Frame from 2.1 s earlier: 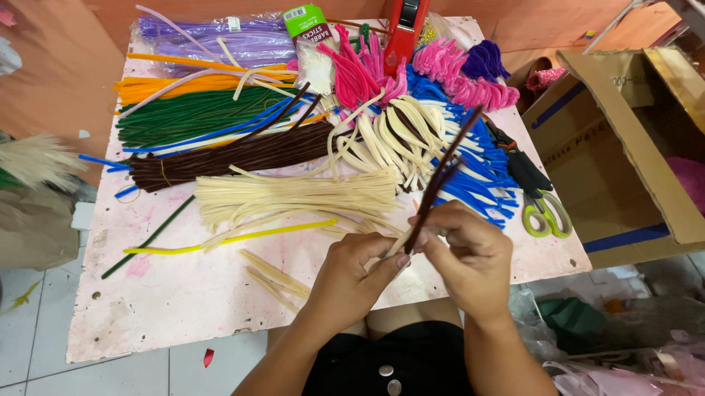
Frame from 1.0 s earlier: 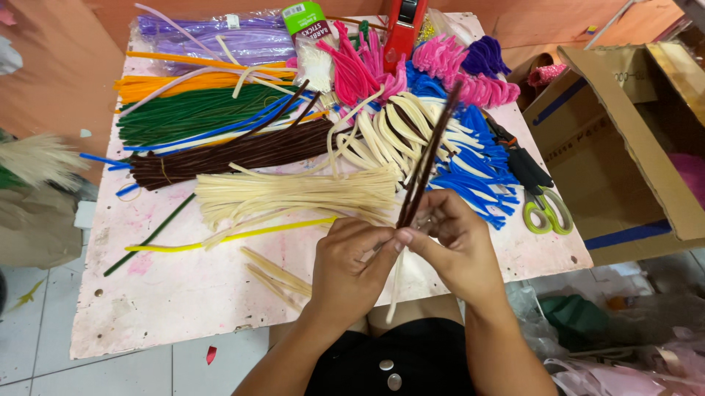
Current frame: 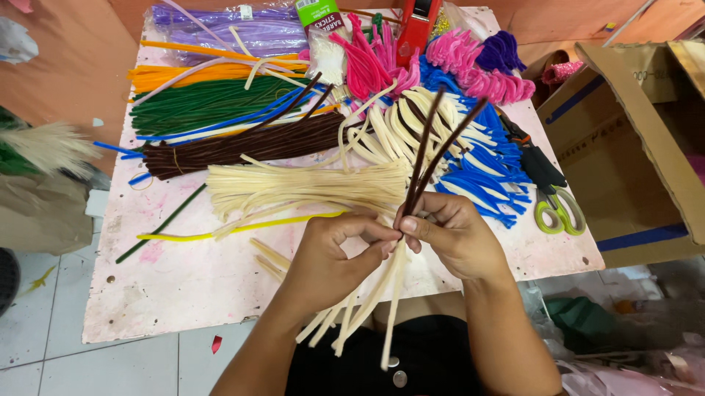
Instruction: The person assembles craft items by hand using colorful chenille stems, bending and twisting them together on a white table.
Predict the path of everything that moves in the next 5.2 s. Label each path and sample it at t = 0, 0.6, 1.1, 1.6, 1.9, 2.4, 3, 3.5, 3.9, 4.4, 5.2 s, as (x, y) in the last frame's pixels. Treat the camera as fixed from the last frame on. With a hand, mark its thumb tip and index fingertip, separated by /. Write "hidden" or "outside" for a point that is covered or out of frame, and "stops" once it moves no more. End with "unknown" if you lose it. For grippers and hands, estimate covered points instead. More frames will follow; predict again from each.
brown and cream chenille stem bundle: (401, 229) (289, 236) (209, 242) (272, 219) (278, 227) (281, 237) (316, 235) (321, 235) (344, 249) (363, 240) (367, 240)
folded cream chenille stem: (273, 262) (290, 249) (297, 244) (296, 230) (293, 235) (372, 217) (389, 233) (390, 231) (377, 233) (357, 255) hidden
left hand: (392, 245)/(403, 238) (297, 238)/(299, 232) (214, 242)/(220, 238) (277, 215)/(281, 213) (287, 227)/(291, 224) (289, 236)/(298, 234) (323, 237)/(332, 231) (329, 238)/(339, 242) (351, 258)/(356, 249) (369, 247)/(369, 249) (371, 246)/(369, 258)
right hand: (401, 221)/(402, 228) (338, 217)/(334, 205) (297, 235)/(297, 231) (301, 219)/(304, 214) (290, 209)/(284, 203) (452, 155)/(450, 152) (502, 181)/(495, 186) (501, 184)/(492, 188) (450, 164)/(448, 164) (372, 223)/(369, 218) (380, 236)/(369, 235)

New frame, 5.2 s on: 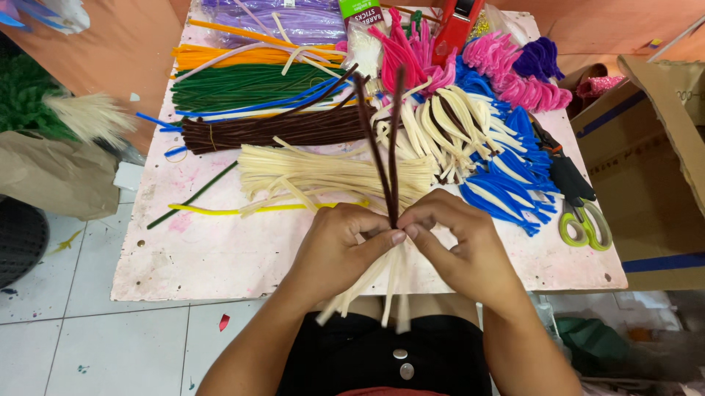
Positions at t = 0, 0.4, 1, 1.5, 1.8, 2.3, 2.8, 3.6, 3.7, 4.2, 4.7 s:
brown and cream chenille stem bundle: (394, 229) (402, 216) (408, 217) (403, 222) (397, 225) (397, 230) (393, 241) (395, 235) (394, 225) (407, 221) (403, 209)
left hand: (398, 235)/(394, 246) (405, 226)/(405, 224) (403, 224)/(403, 221) (404, 224)/(406, 230) (400, 232)/(402, 234) (392, 240)/(398, 243) (387, 249)/(390, 254) (387, 242)/(377, 251) (387, 234)/(379, 235) (380, 223)/(383, 214) (399, 214)/(397, 210)
right hand: (408, 225)/(398, 224) (413, 196)/(411, 206) (406, 200)/(409, 206) (405, 201)/(412, 206) (407, 216)/(406, 215) (404, 232)/(399, 227) (400, 240)/(400, 245) (394, 233)/(391, 238) (395, 223)/(388, 225) (410, 219)/(418, 224) (404, 211)/(403, 212)

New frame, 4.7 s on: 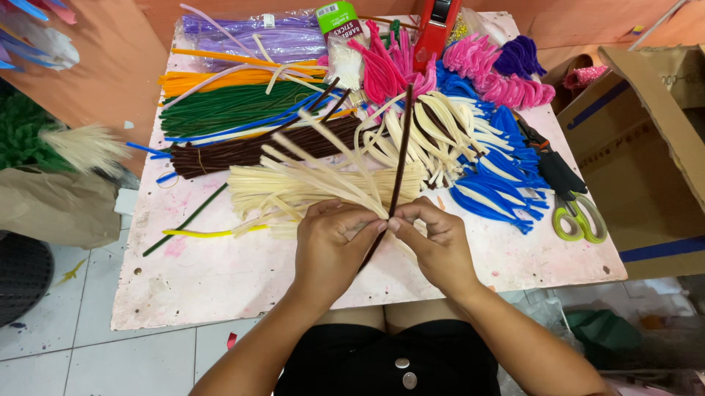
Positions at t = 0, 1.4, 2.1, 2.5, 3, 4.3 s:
brown and cream chenille stem bundle: (388, 220) (363, 204) (375, 206) (373, 207) (377, 195) (371, 212)
left hand: (384, 225)/(382, 221) (360, 207)/(355, 215) (359, 225)/(359, 228) (352, 218)/(353, 220) (375, 186)/(377, 183) (362, 186)/(365, 176)
right hand: (389, 222)/(389, 222) (383, 219)/(376, 212) (376, 212)/(385, 219) (378, 217)/(388, 220) (379, 183)/(371, 178) (376, 196)/(367, 206)

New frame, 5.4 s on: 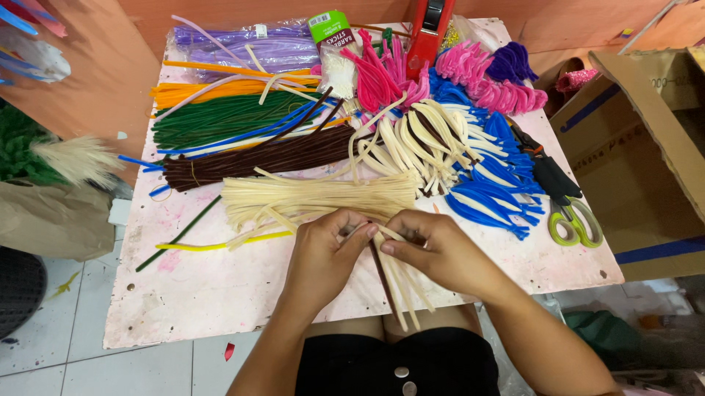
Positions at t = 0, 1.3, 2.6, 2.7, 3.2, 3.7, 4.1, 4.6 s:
brown and cream chenille stem bundle: (379, 251) (361, 240) (364, 234) (369, 237) (382, 251) (376, 239) (379, 243) (384, 248)
left hand: (372, 227)/(372, 232) (365, 221)/(373, 221) (361, 233)/(364, 223) (363, 232)/(365, 225) (378, 239)/(375, 241) (375, 229)/(378, 225) (368, 237)/(366, 230) (370, 244)/(377, 234)
right hand: (386, 248)/(384, 245) (384, 231)/(382, 242) (380, 224)/(377, 225) (380, 230)/(379, 230) (387, 239)/(386, 245) (380, 223)/(375, 221) (380, 228)/(379, 226) (385, 226)/(386, 229)

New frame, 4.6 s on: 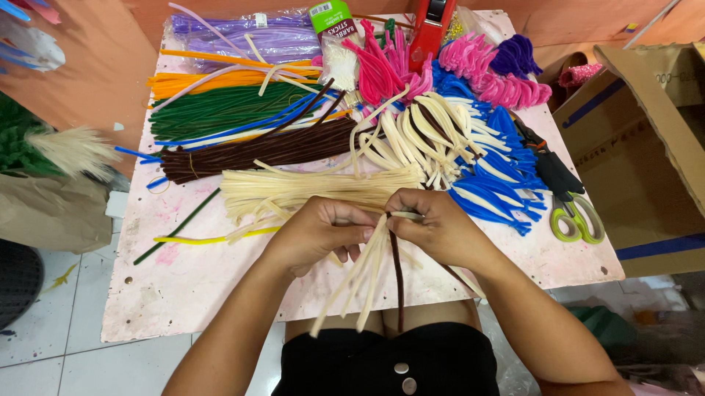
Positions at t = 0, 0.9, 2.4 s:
brown and cream chenille stem bundle: (386, 242) (399, 245) (369, 230)
left hand: (372, 237)/(378, 228) (381, 237)/(388, 236) (361, 203)/(374, 202)
right hand: (388, 220)/(389, 222) (395, 224)/(398, 233) (380, 245)/(364, 257)

